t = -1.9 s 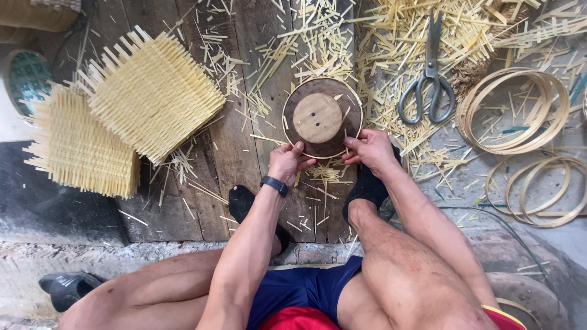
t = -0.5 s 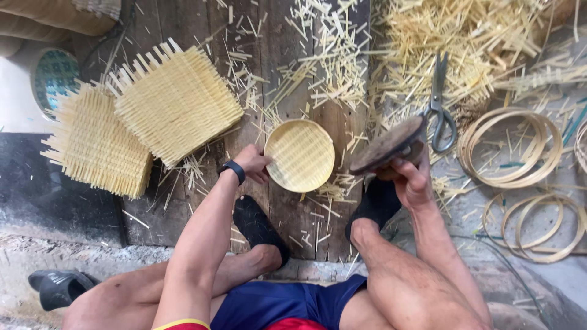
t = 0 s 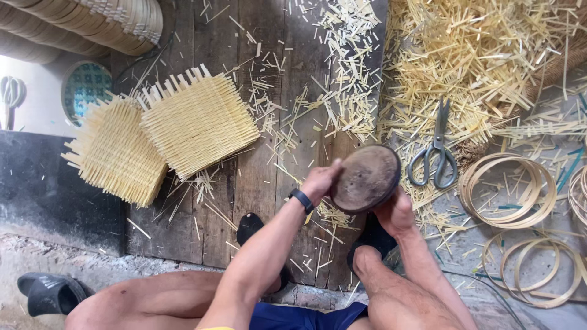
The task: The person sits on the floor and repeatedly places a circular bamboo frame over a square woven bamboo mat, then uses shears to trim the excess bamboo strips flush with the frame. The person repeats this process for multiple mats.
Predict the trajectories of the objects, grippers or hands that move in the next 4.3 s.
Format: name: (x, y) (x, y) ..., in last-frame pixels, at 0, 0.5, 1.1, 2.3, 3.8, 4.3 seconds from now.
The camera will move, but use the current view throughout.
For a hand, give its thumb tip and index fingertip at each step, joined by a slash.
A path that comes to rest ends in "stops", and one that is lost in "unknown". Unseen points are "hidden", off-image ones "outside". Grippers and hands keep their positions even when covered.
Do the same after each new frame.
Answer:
round wooden mold: (365, 179) (331, 161) (330, 165) hidden hidden hidden
woven bamboo mat: (199, 121) (202, 117) (273, 110) (327, 145) (344, 151) (344, 151)
thin bamboo hoop: hidden hidden hidden hidden (577, 183) (454, 210)
left hand: (337, 160)/(341, 171) (227, 145)/(223, 119) (278, 158)/(294, 152) (300, 152)/(288, 141) (357, 161)/(353, 146) (413, 184)/(432, 176)
right hand: (398, 184)/(374, 172) (361, 179)/(355, 179) (385, 164)/(372, 161) (426, 152)/(444, 151) outside/(573, 191) (483, 200)/(515, 188)

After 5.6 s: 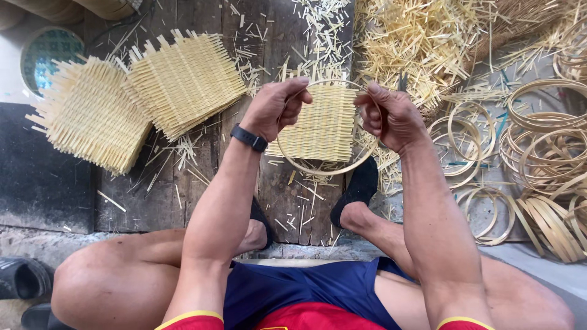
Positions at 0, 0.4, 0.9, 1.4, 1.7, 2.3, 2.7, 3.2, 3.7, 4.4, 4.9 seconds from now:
thin bamboo hoop: (328, 126) (321, 124) (317, 120) (311, 122) (310, 120) (313, 124) (313, 121) (316, 118) (317, 123) (316, 122) (311, 125)
left hand: (300, 81)/(299, 96) (284, 82)/(294, 101) (272, 87)/(281, 103) (277, 116)/(275, 113) (276, 117)/(273, 113) (279, 119)/(276, 116) (280, 116)/(275, 112) (313, 92)/(310, 80) (317, 85)/(315, 84) (316, 87)/(316, 87) (315, 88)/(313, 93)
right hand: (374, 87)/(363, 108) (372, 91)/(358, 109) (366, 93)/(356, 100) (343, 120)/(346, 115) (344, 121)/(345, 115) (347, 124)/(349, 121) (347, 124)/(350, 120) (317, 143)/(316, 157) (314, 157)/(315, 166) (323, 89)/(322, 84) (331, 88)/(330, 104)

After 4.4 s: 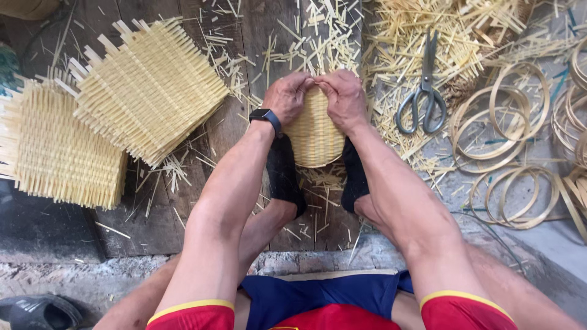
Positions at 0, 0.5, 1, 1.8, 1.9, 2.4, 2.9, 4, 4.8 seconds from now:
woven bamboo mat: (315, 124) (310, 121) (307, 124) (300, 120) (298, 120) (314, 128) (312, 125) (320, 119) (322, 125)
thin bamboo hoop: (315, 124) (310, 121) (307, 122) (300, 119) (298, 119) (311, 126) (309, 125) (317, 119) (321, 124)
large metal shears: (426, 86) (426, 86) (426, 86) (426, 86) (426, 86) (415, 85) (415, 112) (365, 120) (368, 114)
left hand: (310, 79)/(310, 78) (310, 77)/(309, 80) (293, 77)/(282, 72) (288, 96)/(272, 79) (295, 96)/(284, 77) (292, 163)/(302, 148) (333, 140)/(308, 103) (333, 146)/(316, 102) (327, 153)/(330, 107)
right hand: (318, 84)/(317, 76) (330, 75)/(330, 93) (301, 72)/(310, 85) (395, 60)/(406, 54) (446, 81)/(459, 72) (402, 123)/(418, 112) (399, 136)/(407, 132) (366, 137)/(385, 124) (384, 122)/(395, 119)

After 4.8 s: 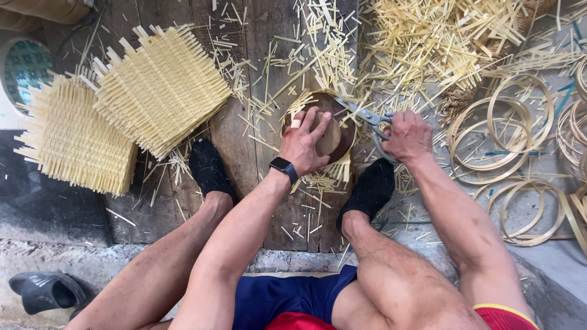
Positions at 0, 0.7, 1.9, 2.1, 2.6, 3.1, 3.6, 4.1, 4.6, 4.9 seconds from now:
round wooden mold: (321, 128) (315, 126) (315, 131) (313, 130) (313, 131) (311, 130) (314, 131) (322, 143) (322, 141) (319, 145)
thin bamboo hoop: (320, 128) (315, 125) (314, 130) (313, 129) (313, 131) (311, 130) (314, 130) (322, 141) (323, 140) (320, 145)
large metal shears: (373, 119) (374, 115) (371, 120) (365, 115) (359, 113) (367, 116) (383, 102) (414, 95) stops
left hand: (324, 158)/(330, 112) (332, 148)/(307, 102) (330, 152)/(302, 110) (329, 150)/(304, 107) (313, 159)/(323, 113) (324, 155)/(320, 110) (319, 161)/(327, 118) (326, 107)/(316, 104) (297, 111)/(292, 107) (290, 133)/(287, 130)
right hand: (390, 128)/(402, 126) (379, 132)/(399, 117) (381, 127)/(393, 122) (380, 132)/(396, 119) (382, 123)/(393, 119) (383, 120)/(394, 119) (390, 119)/(405, 116) (352, 137)/(356, 131) (352, 147)/(356, 143) (350, 149)/(353, 148)

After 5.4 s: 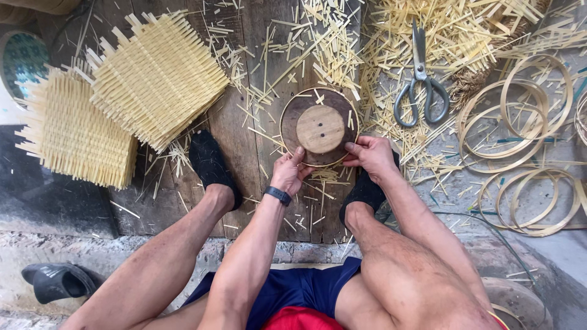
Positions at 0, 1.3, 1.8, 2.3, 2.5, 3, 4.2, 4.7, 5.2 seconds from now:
round wooden mold: (319, 127) (381, 131) (378, 141) (317, 124) (318, 123) (317, 120) hidden hidden hidden
woven bamboo mat: hidden (287, 120) (250, 4) hidden hidden hidden hidden hidden hidden
thin bamboo hoop: (319, 127) (287, 120) (250, 4) hidden hidden hidden hidden hidden hidden
woven bamboo mat: (159, 80) (159, 80) (159, 80) (159, 80) (159, 80) (158, 77) (313, 117) (317, 116) (322, 121)
thin bamboo hoop: hidden hidden hidden hidden hidden hidden (543, 96) (543, 96) (565, 90)
left hand: (300, 146)/(303, 150) (244, 108)/(258, 129) (236, 79)/(244, 76) (288, 118)/(284, 111) (225, 105)/(214, 83) (182, 104)/(151, 86) (275, 120)/(269, 114) (277, 119)/(269, 110) (233, 102)/(217, 95)
right hand: (349, 144)/(347, 144) (397, 144)/(378, 131) (392, 151)/(377, 142) (349, 135)/(336, 134) (350, 139)/(343, 139) (354, 146)/(349, 148) (374, 106)/(360, 111) (351, 119)/(358, 108) (524, 121)/(528, 117)

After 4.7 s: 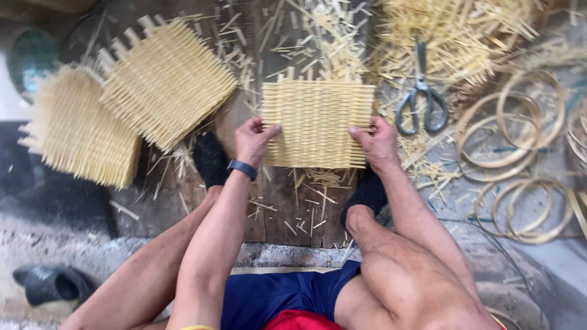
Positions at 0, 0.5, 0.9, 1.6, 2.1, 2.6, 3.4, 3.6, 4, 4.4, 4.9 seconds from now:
thin bamboo hoop: (531, 109) (548, 106) (445, 127) (348, 269) (314, 138) (315, 182) (314, 183) (314, 177) (317, 133) (326, 126) (328, 123)
left hand: (277, 127)/(269, 118) (235, 109)/(219, 102) (316, 84)/(332, 80) (334, 101)/(341, 154) (259, 88)/(286, 94) (282, 84)/(277, 111) (282, 97)/(275, 121) (277, 91)/(274, 117) (280, 96)/(279, 98) (291, 112)/(288, 105) (292, 108)/(289, 104)
right hand: (349, 129)/(356, 119) (511, 136)/(515, 132) (507, 148)/(493, 145) (358, 162)/(353, 160) (429, 85)/(393, 95) (399, 102)/(388, 133) (383, 110)/(393, 144) (380, 109)/(386, 142) (373, 117)/(377, 111) stops

